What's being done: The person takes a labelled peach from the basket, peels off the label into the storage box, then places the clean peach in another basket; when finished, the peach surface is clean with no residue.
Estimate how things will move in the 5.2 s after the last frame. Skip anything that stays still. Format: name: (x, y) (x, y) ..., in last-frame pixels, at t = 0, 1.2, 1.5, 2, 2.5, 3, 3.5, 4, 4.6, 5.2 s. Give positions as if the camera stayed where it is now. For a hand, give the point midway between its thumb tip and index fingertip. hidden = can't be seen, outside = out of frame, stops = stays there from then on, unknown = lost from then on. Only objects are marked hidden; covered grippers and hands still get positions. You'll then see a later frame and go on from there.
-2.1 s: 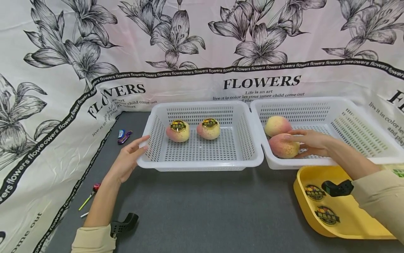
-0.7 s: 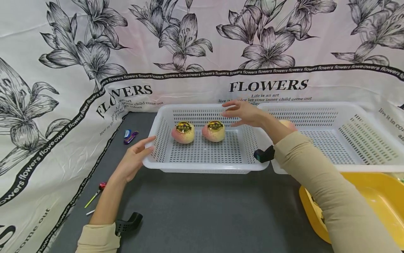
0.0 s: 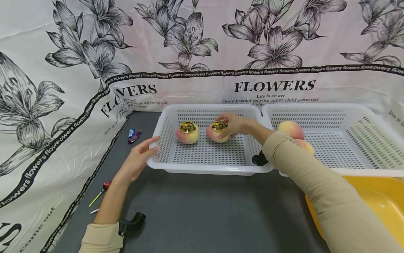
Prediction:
pink and yellow peach: (218, 133) (230, 130) (237, 166) (249, 200) (248, 209) stops
round black and gold fruit label: (220, 126) (236, 122) (244, 159) (255, 194) (253, 205) stops
left hand: (162, 141) (162, 141) (163, 141) (163, 141) (163, 141) (157, 127) (240, 186) (251, 200) (253, 204) (252, 204)
right hand: (220, 129) (234, 127) (241, 161) (252, 195) (250, 206) (251, 205) (252, 204) (253, 205) (269, 190) (263, 195)

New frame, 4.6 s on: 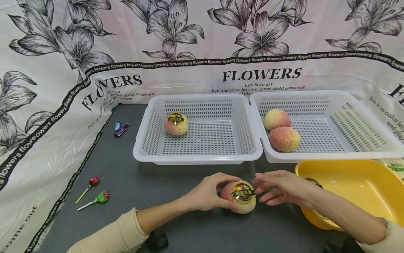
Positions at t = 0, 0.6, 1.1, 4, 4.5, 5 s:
round black and gold fruit label: (243, 193) (243, 192) (242, 190) (336, 186) stops
right hand: (257, 178) (251, 184) (249, 184) (343, 177) (318, 171) (262, 179)

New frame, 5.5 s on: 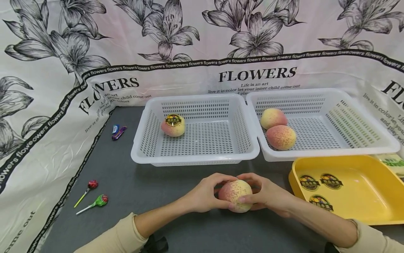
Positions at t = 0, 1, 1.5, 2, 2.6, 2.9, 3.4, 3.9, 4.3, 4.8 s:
pink and yellow peach: (235, 196) (236, 196) (236, 196) (236, 196) (243, 192) (265, 171) (301, 117) (307, 118) (304, 121) (301, 120)
left hand: (238, 192) (144, 110) (143, 128) (147, 131) stops

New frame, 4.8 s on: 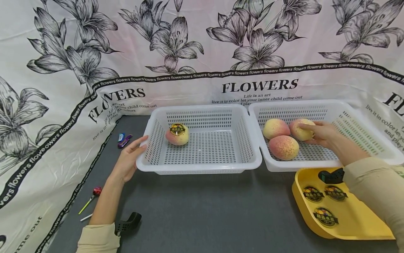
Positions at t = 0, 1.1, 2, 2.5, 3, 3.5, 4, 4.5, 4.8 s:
right hand: (304, 123) (319, 130) (267, 115) (230, 99) (200, 103) (183, 121) (178, 128) stops

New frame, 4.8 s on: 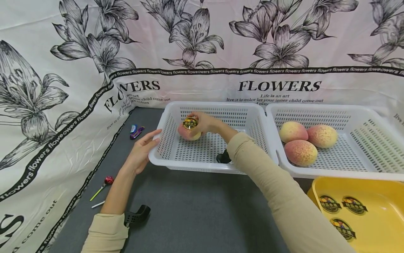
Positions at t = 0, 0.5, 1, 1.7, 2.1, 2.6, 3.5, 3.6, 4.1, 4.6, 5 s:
pink and yellow peach: (190, 129) (192, 124) (224, 160) (239, 206) (242, 212) stops
round black and gold fruit label: (191, 122) (195, 116) (230, 153) (244, 202) (247, 208) stops
left hand: (164, 134) (164, 134) (165, 133) (165, 133) (165, 133) (141, 116) (243, 186) (246, 192) (247, 201) (248, 207) (248, 207)
right hand: (192, 127) (195, 122) (225, 157) (241, 204) (243, 209) (244, 208) (246, 207) (246, 207) (249, 204) (262, 184) (255, 188)

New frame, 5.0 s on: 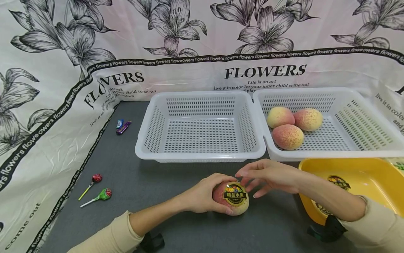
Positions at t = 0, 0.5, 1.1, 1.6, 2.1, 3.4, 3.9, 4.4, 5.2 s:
round black and gold fruit label: (235, 194) (235, 194) (235, 194) (235, 194) (246, 187) hidden hidden (358, 209) hidden
right hand: (243, 176) (239, 181) (238, 186) (239, 186) (251, 179) unknown

